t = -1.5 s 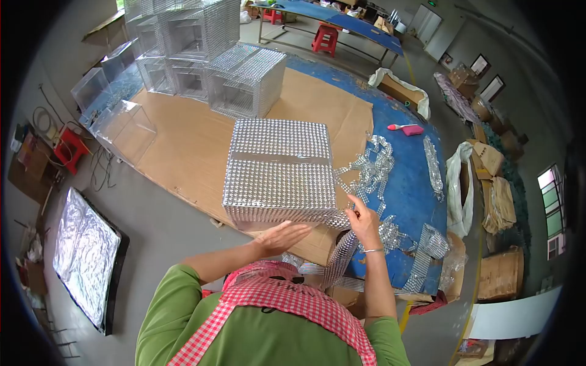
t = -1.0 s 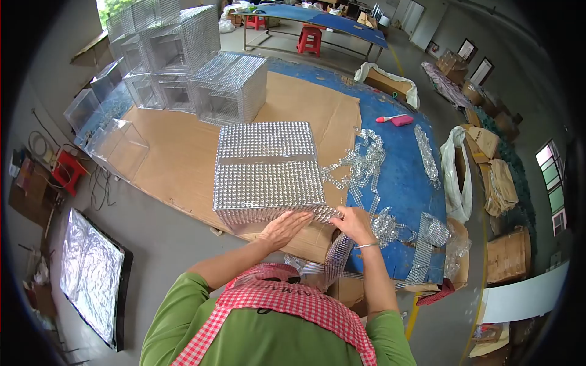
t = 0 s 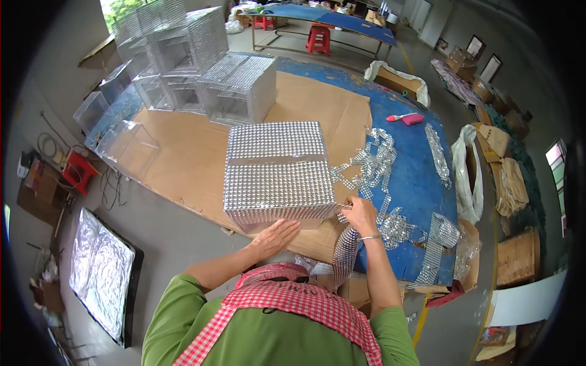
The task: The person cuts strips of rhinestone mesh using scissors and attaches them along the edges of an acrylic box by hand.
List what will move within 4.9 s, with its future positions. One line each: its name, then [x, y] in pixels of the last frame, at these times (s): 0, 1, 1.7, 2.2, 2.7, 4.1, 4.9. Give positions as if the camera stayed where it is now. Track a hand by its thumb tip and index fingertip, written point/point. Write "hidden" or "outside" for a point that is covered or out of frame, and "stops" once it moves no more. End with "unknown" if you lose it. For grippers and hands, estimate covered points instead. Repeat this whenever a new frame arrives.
rhinestone-covered acrylic box: [277, 174] [281, 173] [279, 173] [264, 181] [264, 192] [270, 181] [268, 177]
long rhinestone mesh strip: [344, 223] [342, 223] [346, 226] [311, 260] [332, 249] [313, 226] [285, 229]
left hand: [285, 242]/[299, 227] [248, 233]/[249, 215] [334, 208]/[337, 200] [299, 248]/[297, 243] [282, 268]/[293, 258] [251, 246]/[269, 251] [237, 232]/[240, 214]
right hand: [343, 209]/[349, 205] [343, 208]/[347, 203] [345, 211]/[352, 208] [321, 270]/[323, 270] [355, 238]/[356, 231] [323, 214]/[341, 181] [304, 223]/[308, 223]

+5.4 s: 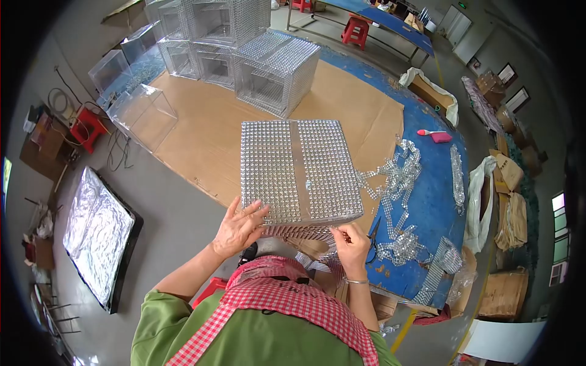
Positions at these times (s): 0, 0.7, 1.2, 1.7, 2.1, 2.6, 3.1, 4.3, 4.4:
long rhinestone mesh strip: [309, 234] [316, 235] [316, 235] [313, 236] [308, 246] [304, 243] [301, 245] stops
black scissors: [373, 245] [373, 245] [373, 245] [373, 245] [373, 245] [362, 246] [366, 244] [358, 230] [355, 228]
left hand: [262, 230]/[264, 217] [285, 231]/[274, 202] [297, 237]/[294, 205] [295, 242]/[304, 243] [297, 234]/[308, 233] stops
right hand: [334, 229]/[341, 232] [334, 229]/[342, 234] [332, 228]/[340, 234] [329, 235]/[338, 241] [320, 244]/[326, 251] [366, 235]/[368, 238] [365, 245]/[374, 245] [358, 250]/[371, 227] [357, 246]/[367, 225]

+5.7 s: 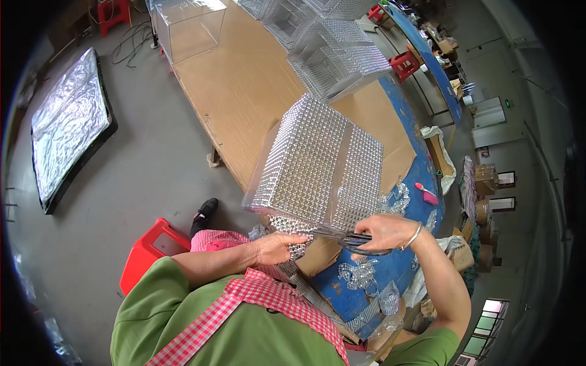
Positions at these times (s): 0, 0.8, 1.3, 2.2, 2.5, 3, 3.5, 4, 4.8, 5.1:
long rhinestone mesh strip: [296, 244] [291, 247] [293, 249] [287, 250] [287, 251] [278, 251] [286, 276] [327, 267] [324, 274] [324, 274]
black scissors: [348, 240] [342, 242] [328, 248] [317, 252] [317, 251] [314, 259] [311, 288] [358, 273] [346, 253] [345, 257]
left hand: [305, 238]/[312, 237] [294, 240]/[302, 238] [294, 243]/[302, 239] [279, 244]/[284, 242] [276, 245]/[280, 244] [280, 247]/[285, 248] [302, 289]/[314, 284] [379, 275]/[382, 268] [312, 236]/[329, 237] [316, 233]/[324, 232]
right hand: [354, 258]/[365, 242] [353, 253]/[360, 241] [332, 266]/[349, 247] [319, 270]/[335, 255] [320, 263]/[327, 255] [317, 266]/[322, 257] [303, 291]/[310, 289] [360, 267]/[361, 273] [338, 263]/[347, 262] [327, 261]/[334, 259]

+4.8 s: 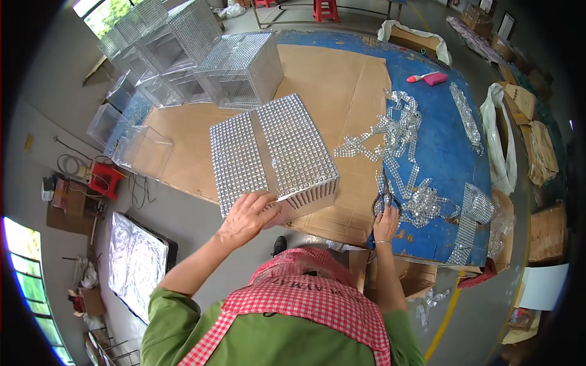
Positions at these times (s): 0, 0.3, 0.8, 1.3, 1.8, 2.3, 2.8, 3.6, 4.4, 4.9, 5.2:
left hand: [265, 216]/[278, 207] [268, 211]/[275, 206] [265, 209]/[276, 204] [266, 208]/[272, 203] [267, 209]/[270, 206] [270, 209]/[271, 206] [270, 207]/[272, 204] [272, 203]/[275, 202] [275, 202]/[284, 197] [276, 182]/[282, 173] [271, 176]/[277, 168]
right hand: [380, 214]/[387, 206] [360, 220]/[364, 214] [274, 216]/[282, 209] [272, 211]/[278, 211] [267, 217]/[276, 217] [270, 224]/[274, 222] [279, 217]/[281, 221] [282, 214]/[285, 216] [287, 216]/[295, 224] [298, 209]/[296, 211] [301, 208]/[297, 208]

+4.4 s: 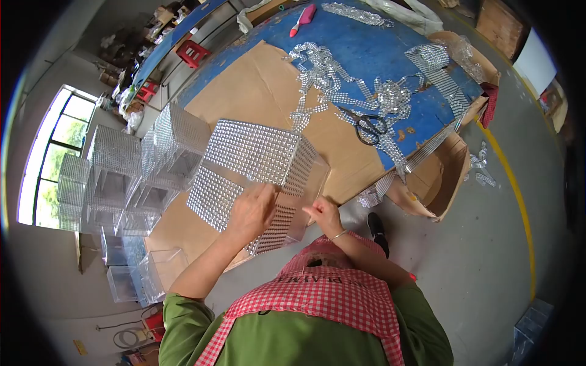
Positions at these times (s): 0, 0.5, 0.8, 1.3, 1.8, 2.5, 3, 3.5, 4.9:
rhinestone-covered acrylic box: [256, 183] [255, 180] [254, 179] [253, 175] stops
cut rhinestone mesh piece: [277, 227] [278, 224] [278, 224] [285, 223] [286, 218] [292, 205] [301, 186] [310, 182] [321, 178]
left hand: [275, 202]/[276, 191] [259, 187]/[258, 176] [252, 186]/[251, 178] [281, 200]/[281, 194] [280, 197]/[278, 191] [281, 195]/[276, 193] [282, 195]/[279, 193] [288, 195]/[283, 192] [312, 216]/[311, 197]
right hand: [302, 209]/[315, 209] [303, 195]/[305, 199] [304, 192]/[303, 195] [304, 194]/[305, 196] [305, 194]/[304, 194] [306, 195]/[305, 195] [320, 193]/[319, 194] [329, 193]/[329, 192] [340, 194]/[336, 193]

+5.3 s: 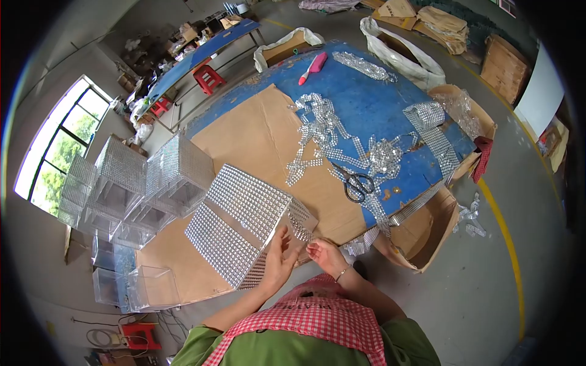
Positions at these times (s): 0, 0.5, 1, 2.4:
cut rhinestone mesh piece: [300, 229] [301, 230] [311, 233] [287, 243]
left hand: [299, 249]/[285, 226] [299, 250]/[288, 230] [294, 247]/[287, 235] [273, 248]/[268, 249]
right hand: [319, 238]/[315, 241] [315, 238]/[309, 239] [326, 242]/[316, 241] [299, 249]/[297, 252]

